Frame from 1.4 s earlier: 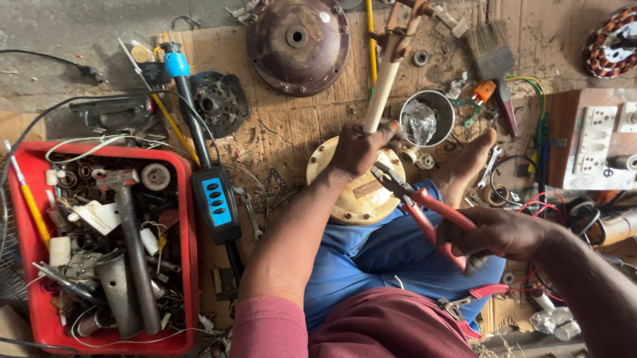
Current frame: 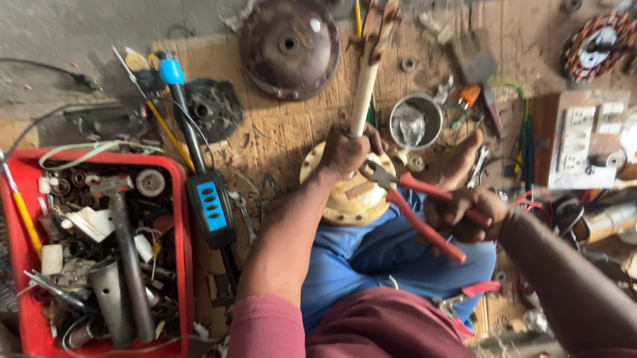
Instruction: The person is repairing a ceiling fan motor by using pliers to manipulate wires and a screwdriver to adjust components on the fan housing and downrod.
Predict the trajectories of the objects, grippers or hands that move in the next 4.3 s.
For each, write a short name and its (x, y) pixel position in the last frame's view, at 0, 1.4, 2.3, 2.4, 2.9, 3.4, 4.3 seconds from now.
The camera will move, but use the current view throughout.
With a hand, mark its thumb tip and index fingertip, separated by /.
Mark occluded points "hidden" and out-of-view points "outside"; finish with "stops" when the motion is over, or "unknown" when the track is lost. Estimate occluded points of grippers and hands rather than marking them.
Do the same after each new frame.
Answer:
red-handled pliers: (408, 196) (408, 202) (410, 180) (409, 180) (408, 184) (404, 198) (417, 191)
left hand: (365, 143)/(378, 149) (363, 140)/(374, 144) (363, 139)/(375, 145) (363, 139)/(375, 144) (363, 140)/(375, 146) (364, 143)/(375, 150) (396, 56)/(388, 84)
right hand: (450, 216)/(435, 222) (446, 252)/(427, 236) (437, 220)/(427, 204) (436, 218)/(427, 203) (429, 223)/(429, 206) (448, 210)/(442, 220) (433, 232)/(439, 218)

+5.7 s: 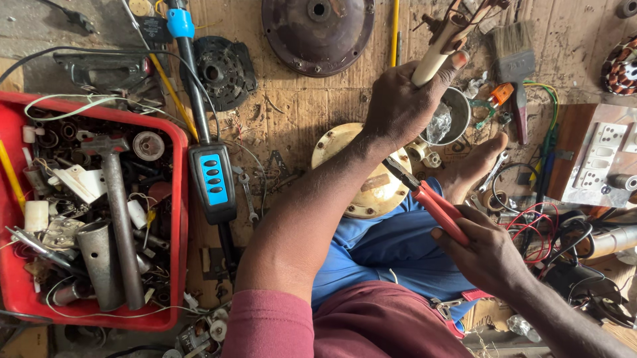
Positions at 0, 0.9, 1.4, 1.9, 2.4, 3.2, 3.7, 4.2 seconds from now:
red-handled pliers: (428, 199) (424, 202) (428, 195) (452, 205) (418, 259) (392, 254) (395, 246) (388, 262)
left hand: (458, 69)/(433, 100) (450, 69)/(436, 90) (458, 53)/(433, 90) (407, 97)/(383, 84) (257, 204)/(252, 202) (249, 163)/(249, 174) unknown
right hand: (436, 237)/(442, 224) (467, 219)/(442, 242) (450, 248)/(443, 225) (468, 259)/(468, 228) (448, 292)/(450, 284) (445, 279)/(450, 274) (444, 282)/(451, 277) (372, 228)/(373, 185)

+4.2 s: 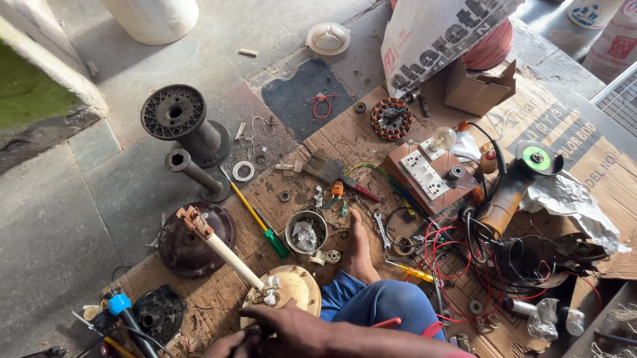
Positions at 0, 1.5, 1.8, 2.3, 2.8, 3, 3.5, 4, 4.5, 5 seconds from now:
cream ceiling fan motor with downrod: (281, 296) (260, 335) (263, 336) (263, 333) (264, 336) (263, 333) (261, 332) (263, 335) (257, 338) (263, 335)
small steel open-ended spanner: hidden (261, 300) (261, 301) (281, 288) (297, 276) (273, 287) (249, 305) (246, 301) stops
left hand: (249, 340)/(240, 334) (212, 227)/(197, 230) (210, 228)/(198, 229) (210, 228)/(201, 232) (202, 231)/(185, 221) (205, 227)/(186, 217) (206, 223)/(182, 215) (210, 224)/(186, 216) (204, 228)/(186, 237) (222, 234)/(231, 244)
right hand: (266, 343)/(246, 316) (273, 284)/(267, 278) (271, 284)/(267, 277) (288, 274)/(288, 268) (307, 262)/(306, 259) (285, 270)/(282, 265) (256, 291)/(250, 288) (244, 315)/(237, 310) (251, 305)/(237, 288) (252, 301)/(242, 290)

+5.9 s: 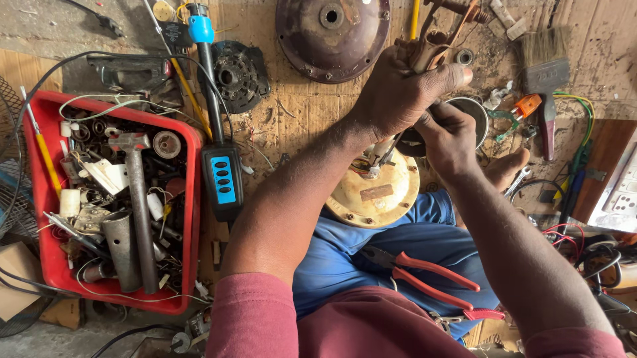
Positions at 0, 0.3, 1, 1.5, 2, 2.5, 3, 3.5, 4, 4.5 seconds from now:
cream ceiling fan motor with downrod: (372, 185) (373, 187) (376, 182) (380, 187) (375, 175) (398, 178) (428, 175) (438, 173) (396, 184) (386, 185)
small steel open-ended spanner: (392, 147) (389, 149) (391, 140) (393, 140) (476, 151) (592, 167) (560, 187) (587, 179) (432, 159) (426, 158)
left hand: (463, 74)/(459, 74) (463, 82)/(458, 83) (461, 67)/(463, 59) (462, 74)/(442, 89) (475, 79)/(463, 90) (461, 71)/(439, 81) (464, 57)/(439, 43) (480, 52)/(463, 70) (460, 37)/(449, 58) (463, 41)/(447, 59)
right hand: (415, 109)/(410, 104) (416, 126)/(413, 119) (409, 100)/(401, 110) (407, 104)/(400, 111) (406, 119)/(404, 122) (610, 156)/(617, 138) (540, 180)/(548, 177) (558, 168)/(563, 170) (406, 156)/(409, 149) (400, 153)/(400, 153)

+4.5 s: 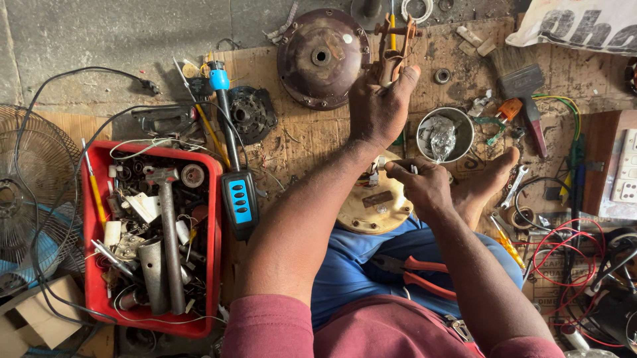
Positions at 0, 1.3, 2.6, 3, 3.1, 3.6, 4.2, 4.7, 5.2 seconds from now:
right hand: (389, 167)/(390, 167) (418, 148)/(398, 170) (393, 160)/(390, 172) (387, 162)/(383, 170) (392, 153)/(386, 173) (401, 146)/(397, 163) (407, 143)/(397, 172) (398, 146)/(393, 167) (387, 163)/(391, 166)

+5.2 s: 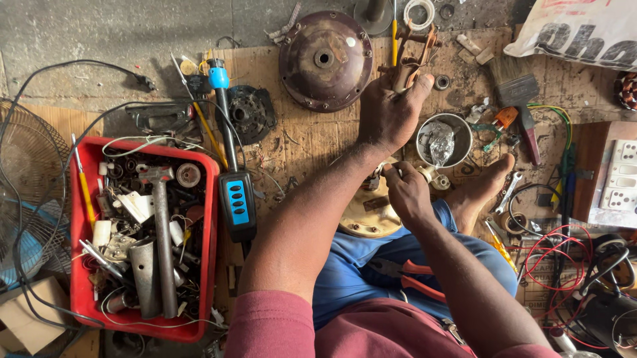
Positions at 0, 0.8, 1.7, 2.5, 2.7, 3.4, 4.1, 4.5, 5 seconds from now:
small steel open-ended spanner: hidden (427, 161) (401, 176) (409, 153) (405, 161) (392, 166) (387, 170) (391, 150) (404, 145)
left hand: (427, 77)/(422, 93) (421, 69)/(419, 80) (416, 69)/(411, 77) (427, 71)/(424, 76) (427, 72)/(426, 78) (428, 74)/(429, 75) (434, 90)/(429, 101) (430, 80)/(424, 52) (426, 73)/(422, 82)
right hand: (387, 166)/(390, 169) (442, 152)/(451, 133) (402, 186)/(410, 169) (413, 157)/(418, 133) (410, 169)/(413, 148) (394, 174)/(393, 155) (405, 136)/(403, 128) (401, 125)/(405, 109) (409, 148)/(413, 121)

